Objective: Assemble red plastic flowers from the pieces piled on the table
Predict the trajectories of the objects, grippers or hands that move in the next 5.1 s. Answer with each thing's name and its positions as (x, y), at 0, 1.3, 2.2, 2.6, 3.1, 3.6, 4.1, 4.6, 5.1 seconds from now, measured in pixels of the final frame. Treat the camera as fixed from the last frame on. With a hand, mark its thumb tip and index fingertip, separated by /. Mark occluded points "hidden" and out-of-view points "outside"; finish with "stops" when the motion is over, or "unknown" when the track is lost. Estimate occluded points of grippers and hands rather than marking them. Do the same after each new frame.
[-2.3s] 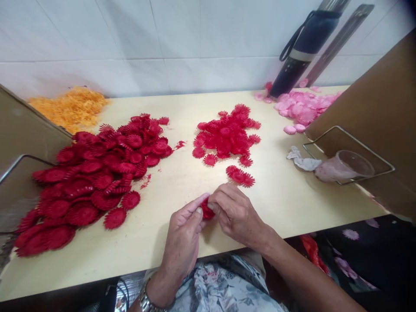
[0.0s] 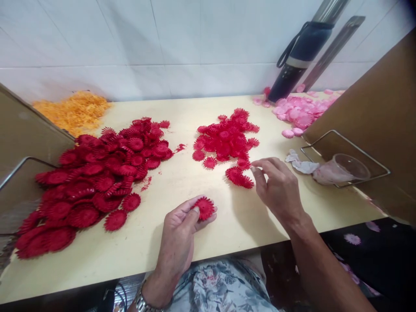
stack of red flower pieces: (204, 208) (207, 215) (206, 216) (209, 214) (207, 209) (205, 212) (200, 213) (198, 213) (206, 212)
thin red flower piece: hidden hidden hidden (220, 199) (246, 179) (246, 179) hidden hidden hidden
left hand: (205, 205)/(206, 197) (209, 211)/(211, 197) (204, 213)/(207, 200) (202, 209)/(205, 200) (206, 207)/(209, 195) (209, 211)/(208, 195) (205, 205)/(205, 204) (202, 201)/(202, 213) (205, 208)/(206, 213)
right hand: (252, 170)/(249, 170) (209, 207)/(207, 217) (214, 208)/(214, 218) (228, 191)/(229, 200) (218, 204)/(219, 205) (211, 206)/(211, 216) (207, 212)/(208, 211) (208, 213)/(210, 216) (214, 205)/(214, 217)

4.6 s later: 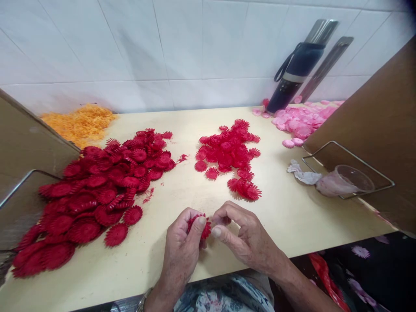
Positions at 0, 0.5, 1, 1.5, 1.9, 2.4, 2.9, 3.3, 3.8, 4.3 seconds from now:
stack of red flower pieces: (202, 228) (210, 226) (208, 230) (212, 230) (216, 238) (213, 234) (215, 230) (217, 237) (211, 235) (214, 241)
left hand: (207, 215)/(206, 228) (210, 222)/(211, 228) (205, 217)/(204, 235) (210, 231)/(216, 235) (215, 234)/(219, 241) (208, 226)/(209, 234) (216, 231)/(216, 231) (218, 234)/(216, 240) (209, 226)/(211, 238) (214, 239)/(214, 243)
right hand: (213, 228)/(215, 231) (219, 220)/(219, 232) (212, 229)/(217, 229) (219, 225)/(216, 234) (225, 225)/(224, 238) (255, 185)/(253, 191) (220, 225)/(216, 234) (225, 228)/(222, 243) (215, 239)/(218, 240) (221, 234)/(221, 246)

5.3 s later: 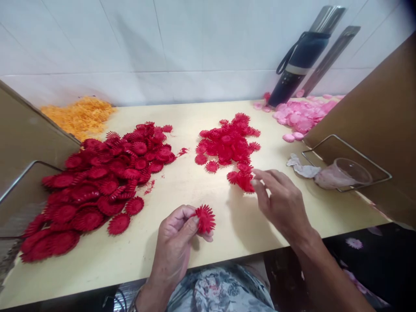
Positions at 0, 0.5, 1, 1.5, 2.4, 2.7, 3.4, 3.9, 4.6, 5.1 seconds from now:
stack of red flower pieces: (204, 219) (210, 225) (204, 219) (213, 222) (212, 216) (212, 223) (208, 214) (213, 225) (210, 220) (211, 229)
left hand: (202, 214)/(201, 220) (209, 220)/(210, 228) (202, 214)/(200, 218) (212, 220)/(214, 229) (208, 213)/(211, 221) (211, 219)/(213, 227) (213, 215)/(211, 222) (209, 218)/(214, 226) (204, 214)/(207, 222) (207, 219)/(212, 228)
right hand: (253, 182)/(248, 178) (217, 217)/(217, 228) (255, 180)/(251, 181) (218, 217)/(215, 225) (224, 214)/(218, 211) (225, 208)/(227, 216) (210, 225)/(213, 229) (218, 213)/(220, 223) (245, 188)/(240, 181) (212, 224)/(218, 220)

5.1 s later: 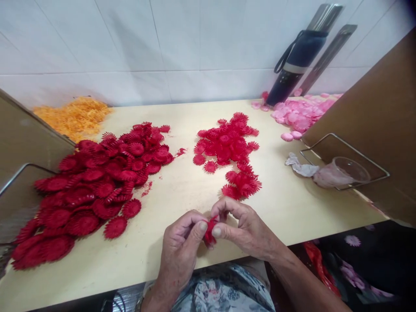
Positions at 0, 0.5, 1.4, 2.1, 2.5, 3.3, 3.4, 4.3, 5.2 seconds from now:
stack of red flower pieces: (210, 231) (213, 225) (210, 227) (206, 230) (209, 232) (180, 217) (202, 218) (200, 226) (206, 241)
thin red flower piece: hidden hidden hidden hidden hidden (259, 192) (235, 199) (220, 212) (229, 222)
left hand: (206, 221)/(211, 231) (212, 224)/(214, 224) (214, 222)/(208, 225) (206, 221)/(204, 239) (205, 221)/(207, 240) (179, 209)/(175, 214) (195, 210)/(194, 215) (215, 213)/(213, 222) (216, 220)/(215, 228)
right hand: (211, 227)/(217, 222) (218, 219)/(218, 228) (220, 221)/(217, 229) (221, 220)/(218, 227) (212, 231)/(218, 239) (258, 193)/(255, 195) (242, 198)/(238, 205) (226, 221)/(220, 221) (222, 227)/(236, 233)

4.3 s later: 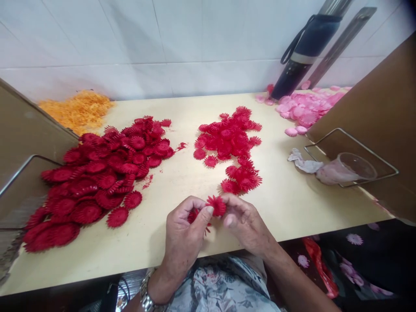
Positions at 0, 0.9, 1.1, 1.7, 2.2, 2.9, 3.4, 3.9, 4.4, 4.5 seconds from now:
stack of red flower pieces: (197, 218) (201, 233) (188, 214) (195, 205) (196, 207) (203, 217) (211, 212) hidden hidden hidden
thin red flower piece: (216, 205) (225, 215) (239, 207) (227, 190) hidden hidden hidden hidden hidden hidden
left hand: (212, 206)/(210, 215) (212, 213)/(211, 221) (194, 196)/(190, 201) (202, 183)/(203, 191) (203, 204)/(194, 192) (202, 203)/(203, 223) (212, 204)/(205, 211) (223, 143)/(224, 139) (73, 217)/(90, 210) (55, 237)/(72, 227)
right hand: (222, 214)/(217, 214) (218, 220)/(232, 226) (237, 207)/(238, 217) (235, 195)/(231, 181) (231, 176)/(227, 168) (221, 207)/(215, 208) (243, 192)/(240, 199) (251, 158)/(249, 146) (226, 163)/(223, 151) (180, 185)/(181, 179)

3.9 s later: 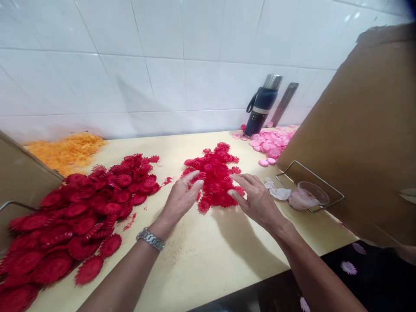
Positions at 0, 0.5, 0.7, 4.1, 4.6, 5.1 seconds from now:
left hand: (203, 181)/(205, 176) (45, 274)/(65, 263) (15, 303)/(38, 287) unknown
right hand: (230, 192)/(227, 181) (209, 198)/(206, 186) (164, 225)/(166, 217) (187, 210)/(186, 187) (233, 201)/(228, 185) (302, 195)/(297, 189)

